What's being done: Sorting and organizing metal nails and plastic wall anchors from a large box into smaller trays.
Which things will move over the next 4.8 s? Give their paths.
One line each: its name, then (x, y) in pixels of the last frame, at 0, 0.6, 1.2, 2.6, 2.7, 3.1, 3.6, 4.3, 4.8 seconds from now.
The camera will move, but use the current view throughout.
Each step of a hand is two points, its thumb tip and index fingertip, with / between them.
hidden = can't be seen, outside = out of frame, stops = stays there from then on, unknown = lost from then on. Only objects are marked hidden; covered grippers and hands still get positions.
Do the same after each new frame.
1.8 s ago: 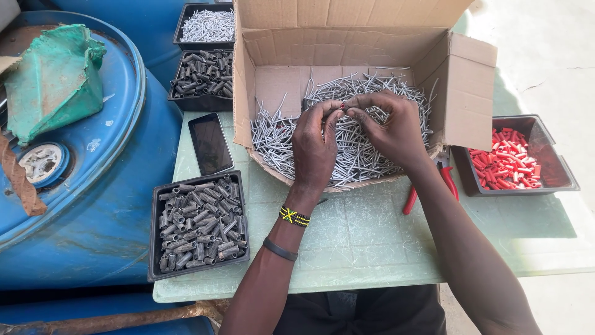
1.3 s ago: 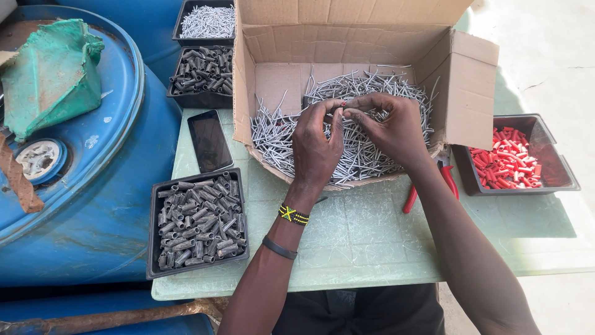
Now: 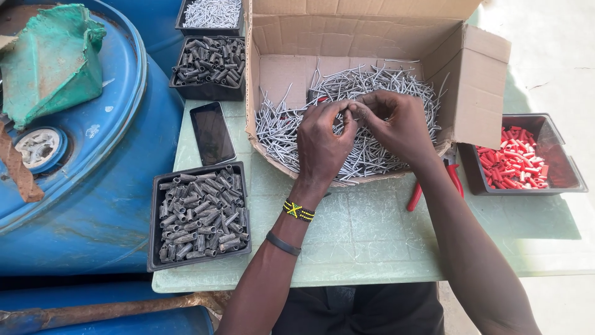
dark grey plastic sleeve: hidden hidden (356, 114) (368, 96) (366, 96) (362, 99) (370, 103) hidden hidden
small red plastic insert: hidden hidden (352, 112) hidden hidden (345, 145) hidden hidden (346, 128)
left hand: (348, 112)/(349, 105) (348, 112)/(350, 103) (343, 112)/(349, 103) (344, 147)/(344, 145) (343, 148)/(343, 145) (339, 147)/(346, 145) (340, 142)/(342, 138) (341, 137)/(338, 133) (349, 128)/(340, 127)
right hand: (354, 106)/(353, 106) (352, 111)/(355, 107) (357, 112)/(354, 107) (374, 97)/(371, 91) (374, 97)/(371, 92) (371, 97)/(369, 94) (374, 100)/(368, 100) (202, 208)/(200, 201) (226, 198)/(217, 191)

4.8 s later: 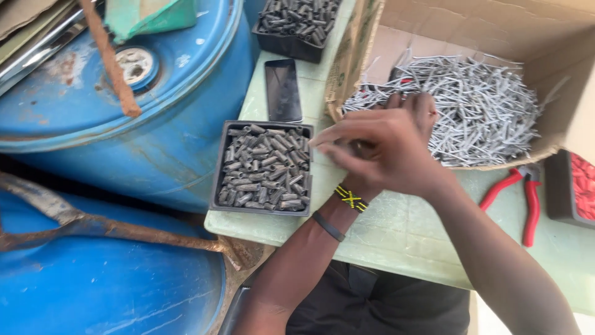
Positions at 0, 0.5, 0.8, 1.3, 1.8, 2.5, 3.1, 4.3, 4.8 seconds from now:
small red plastic insert: (433, 114) (505, 123) (570, 132) hidden hidden hidden hidden hidden hidden
left hand: (435, 115)/(428, 111) (454, 112)/(441, 115) (433, 120)/(434, 120) (426, 123)/(430, 122) (420, 135)/(435, 131) (419, 135)/(430, 129) (417, 136)/(428, 130) (423, 119)/(432, 111) (451, 97)/(444, 94)
right hand: (321, 155)/(313, 146) (449, 124)/(452, 115) (571, 138)/(569, 132) outside (379, 87)/(369, 88) (369, 92)/(358, 90) (372, 94)/(358, 86) (425, 81)/(435, 71) (441, 108)/(460, 90)

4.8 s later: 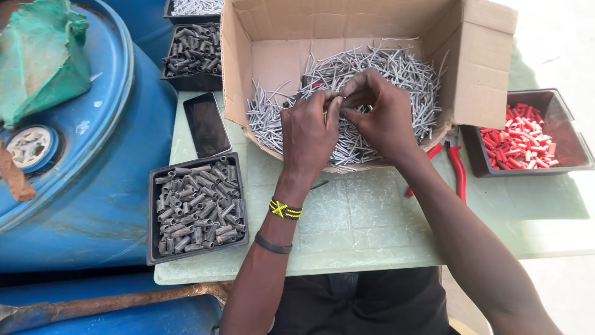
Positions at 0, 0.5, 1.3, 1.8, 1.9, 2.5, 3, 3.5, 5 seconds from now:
left hand: (339, 99)/(335, 97) (336, 105)/(334, 99) (327, 97)/(331, 91) (336, 95)/(334, 85) (335, 96)/(332, 83) (332, 96)/(334, 88) (333, 98)/(334, 89) (342, 99)/(333, 92) (348, 118)/(342, 95)
right hand: (338, 110)/(346, 91) (332, 111)/(348, 97) (334, 104)/(331, 87) (331, 102)/(330, 87) (330, 105)/(331, 87) (334, 108)/(336, 91) (334, 108)/(333, 89) (343, 98)/(328, 87) (348, 121)/(344, 108)

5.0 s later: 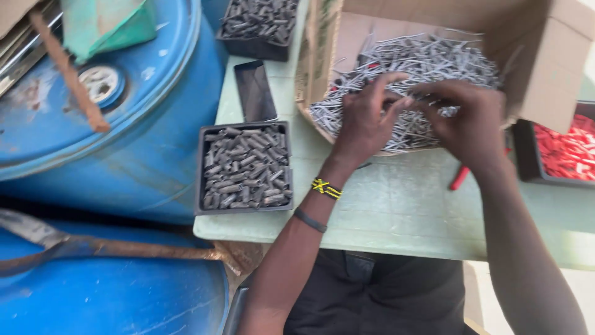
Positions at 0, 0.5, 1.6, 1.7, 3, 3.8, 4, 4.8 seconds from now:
left hand: (410, 102)/(407, 77) (399, 108)/(407, 95) (392, 121)/(407, 117) (393, 122)/(405, 120) (392, 123)/(406, 124) (391, 122)/(407, 124) (391, 123)/(407, 126) (388, 123)/(393, 120)
right hand: (413, 103)/(413, 89) (261, 160)/(247, 147) (361, 72)/(341, 83) (353, 72)/(343, 74) (335, 82)/(331, 85) (345, 42)/(338, 38) (370, 25)/(369, 13) (321, 100)/(320, 71)

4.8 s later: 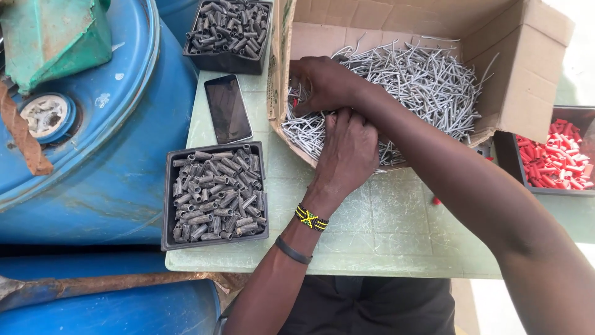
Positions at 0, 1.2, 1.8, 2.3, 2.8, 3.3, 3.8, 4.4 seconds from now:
dark grey plastic sleeve: hidden hidden hidden hidden hidden (359, 101) (366, 101) (317, 178)
left hand: (367, 137)/(372, 133) (373, 143)/(380, 142) (376, 135)/(374, 136) (369, 141)/(376, 138) (360, 121)/(373, 111) (360, 108)/(360, 99) (360, 107)/(359, 103) (365, 120)/(371, 111)
right hand: (298, 114)/(295, 84) (308, 69)/(291, 75) (307, 77)/(299, 76) (302, 90)/(294, 89) (347, 93)/(341, 80) (366, 109)/(367, 96) (366, 101)/(360, 88) (289, 198)/(274, 184)

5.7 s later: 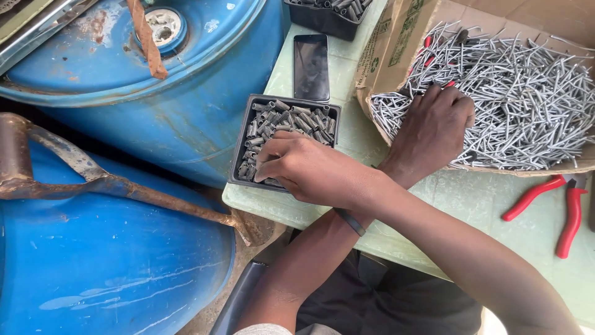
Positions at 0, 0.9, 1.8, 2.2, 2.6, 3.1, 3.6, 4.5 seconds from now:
left hand: (459, 116)/(462, 125) (445, 124)/(465, 128) (456, 120)/(471, 129) (455, 124)/(472, 132) (454, 127)/(472, 130) (454, 126)/(470, 132) (463, 123)/(469, 136) (462, 127)/(470, 138)
right hand: (273, 175)/(263, 183) (306, 189)/(289, 191) (425, 41)/(433, 34) (451, 25)/(454, 18) (484, 10)/(470, 6) (456, 57)/(448, 60) (440, 73)/(436, 69) (434, 67)/(435, 55)

